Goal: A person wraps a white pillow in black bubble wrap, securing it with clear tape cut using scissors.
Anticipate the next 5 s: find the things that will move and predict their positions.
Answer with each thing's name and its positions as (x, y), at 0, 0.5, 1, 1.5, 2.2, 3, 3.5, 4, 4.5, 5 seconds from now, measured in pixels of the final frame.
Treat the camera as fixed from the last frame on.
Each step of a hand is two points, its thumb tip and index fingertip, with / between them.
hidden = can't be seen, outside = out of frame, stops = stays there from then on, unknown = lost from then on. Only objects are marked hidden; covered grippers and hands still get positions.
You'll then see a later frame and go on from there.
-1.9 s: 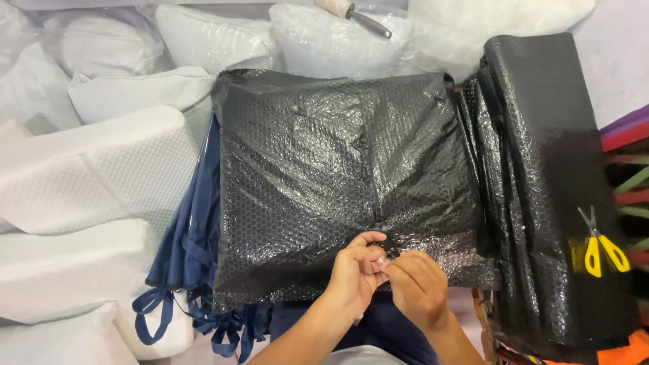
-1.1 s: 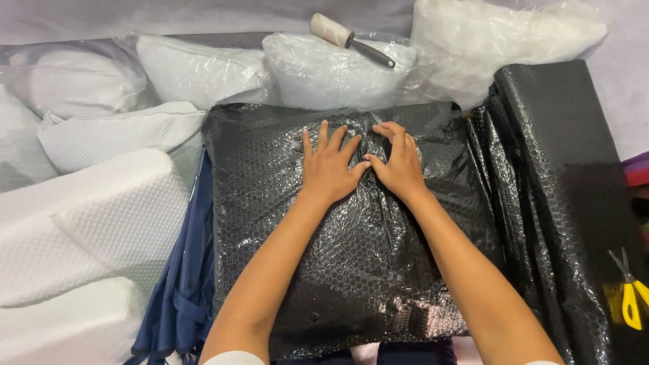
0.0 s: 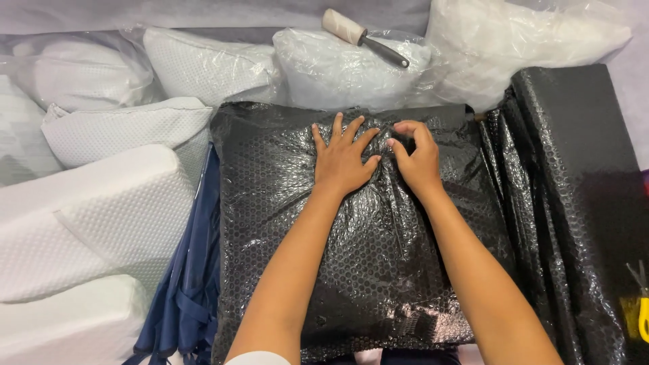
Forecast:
pillow wrapped in black bubble wrap: (357, 225) (357, 225) (357, 225) (357, 225) (357, 225) (357, 225) (357, 225) (357, 225) (354, 200) (356, 196)
piece of clear tape: (391, 132) (386, 136) (381, 144) (382, 135) (377, 136) hidden hidden hidden hidden hidden
left hand: (375, 158)/(373, 132) (381, 156)/(372, 130) (375, 146)/(373, 147) (376, 148)/(370, 126) (377, 151)/(370, 125) (376, 154)/(372, 127) (383, 156)/(371, 124) (329, 262)/(323, 225) (264, 301)/(241, 263) (252, 294)/(231, 260)
right hand: (388, 141)/(397, 134) (389, 139)/(393, 135) (383, 144)/(387, 140) (385, 136)/(390, 133) (382, 138)/(390, 138) (387, 139)/(410, 130) (374, 210)/(381, 184) (379, 196)/(387, 167) (425, 296)/(427, 292) (393, 303)/(400, 286)

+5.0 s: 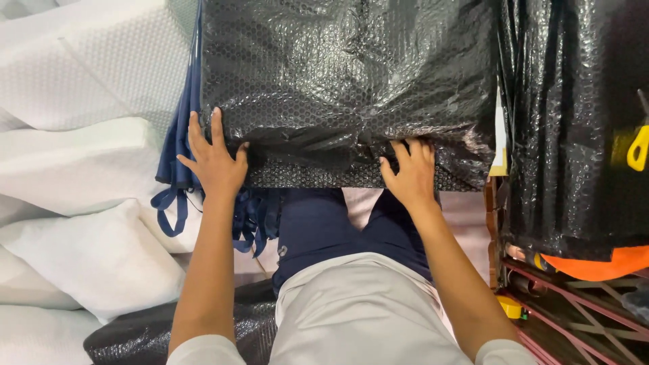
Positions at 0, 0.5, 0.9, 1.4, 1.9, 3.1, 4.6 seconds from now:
pillow wrapped in black bubble wrap: (350, 35) (351, 44) (345, 41) (348, 41) (348, 51) (340, 51) (354, 49)
left hand: (244, 145)/(215, 110) (314, 193)/(322, 169) (339, 194)/(343, 165) (336, 183)/(341, 164) (332, 179)/(341, 160) (199, 164)/(197, 165) (223, 181)/(220, 172)
right hand: (382, 158)/(392, 142) (373, 194)/(376, 155) (371, 181)/(362, 164) (367, 176)/(357, 165) (422, 189)/(420, 166) (482, 161)/(492, 163) (451, 187)/(451, 183)

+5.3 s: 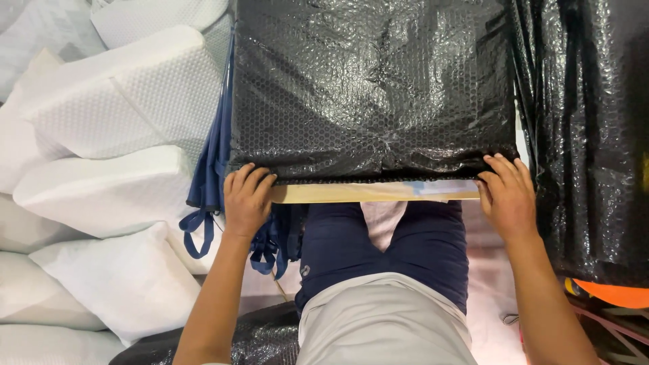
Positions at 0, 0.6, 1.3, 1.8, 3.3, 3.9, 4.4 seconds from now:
pillow wrapped in black bubble wrap: (373, 61) (367, 63) (369, 67) (369, 75) stops
left hand: (267, 189)/(272, 174) (341, 181)/(345, 171) (350, 180)/(346, 179) (349, 172)/(347, 172) (562, 157)/(571, 143) outside outside
right hand: (480, 182)/(483, 175) (403, 181)/(401, 180) (402, 177)/(404, 179) (404, 174)/(404, 175) outside outside outside

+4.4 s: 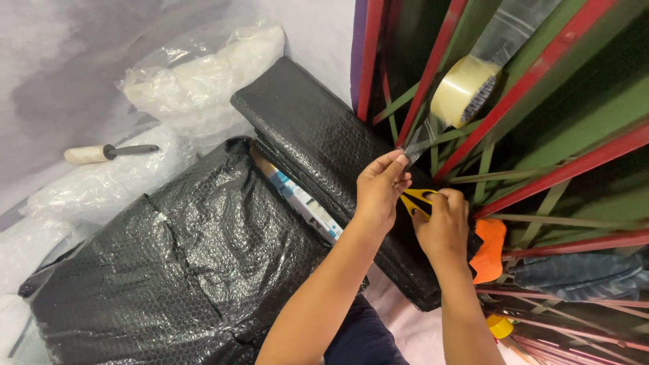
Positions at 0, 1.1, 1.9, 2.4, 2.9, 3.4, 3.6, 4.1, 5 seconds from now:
yellow-handled scissors: (411, 197) (421, 200) (417, 189) (414, 191) (411, 190) (409, 189) (409, 193) (428, 204) (402, 227)
piece of clear tape: hidden hidden hidden hidden hidden hidden (365, 182) (307, 250) outside
left hand: (403, 158)/(401, 154) (378, 166)/(382, 165) (381, 166)/(383, 166) (376, 168)/(378, 169) (374, 168)/(375, 169) (373, 170)/(375, 170) (362, 184)/(364, 184) (306, 251)/(308, 247) outside
right hand: (417, 213)/(431, 201) (424, 217)/(425, 215) (420, 205)/(426, 204) (419, 207)/(423, 208) (414, 206)/(420, 206) (413, 205)/(419, 208) (420, 210)/(428, 210) (433, 221)/(447, 208) outside

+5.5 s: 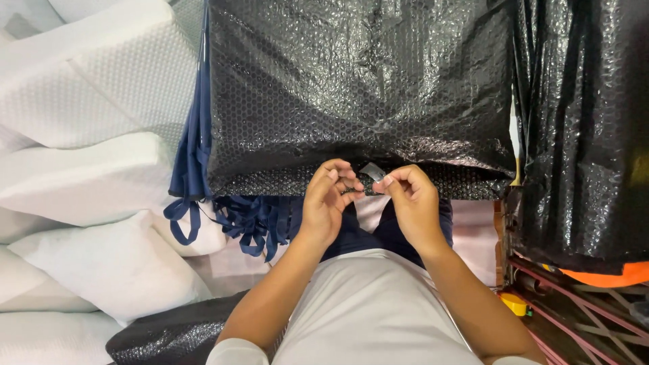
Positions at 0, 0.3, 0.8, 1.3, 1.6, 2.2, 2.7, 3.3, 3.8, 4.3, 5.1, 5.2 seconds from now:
piece of clear tape: (373, 172) (368, 187) (372, 202) (383, 199) (406, 185) (412, 184) hidden hidden (385, 165) (386, 162) (375, 156) (378, 152)
left hand: (334, 172)/(347, 165) (363, 180)/(363, 178) (366, 201)/(366, 206) (361, 183)/(377, 210) (352, 200)/(345, 179) (345, 188)/(343, 188) (351, 183)/(349, 181) (358, 179)/(365, 169) (358, 169)/(365, 167) (358, 165)/(363, 166) stops
right hand: (382, 180)/(380, 186) (376, 189)/(375, 194) (372, 212)/(370, 196) (389, 202)/(389, 205) (416, 180)/(418, 178) (408, 191)/(417, 186) (385, 194)/(385, 192) (388, 175)/(389, 176) (388, 171)/(391, 168) (382, 173)/(385, 165) (379, 164)/(378, 160) (379, 163)/(379, 157)

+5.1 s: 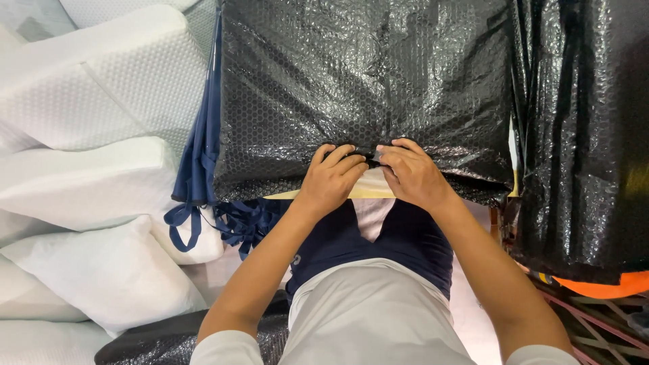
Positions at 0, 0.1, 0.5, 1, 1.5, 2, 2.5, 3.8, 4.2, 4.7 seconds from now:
piece of clear tape: (378, 155) (381, 152) (381, 145) (378, 144) (389, 147) (394, 145) (407, 150) (408, 143) (402, 155) (396, 157)
left hand: (363, 166)/(365, 165) (363, 166)/(363, 165) (361, 159)/(356, 160) (359, 157)/(357, 156) (358, 153)/(359, 152) (362, 156)/(364, 154) (363, 160)/(364, 156) (373, 153)/(372, 151) (375, 155)/(386, 154) (381, 157)/(380, 152)
right hand: (382, 163)/(382, 159) (382, 163)/(383, 156) (379, 160)/(382, 148) (380, 157)/(380, 146) (388, 157)/(390, 149) (387, 157)/(395, 148) (404, 161)/(410, 156) (405, 151)/(418, 136) (405, 157)/(420, 133) (403, 160)/(420, 130)

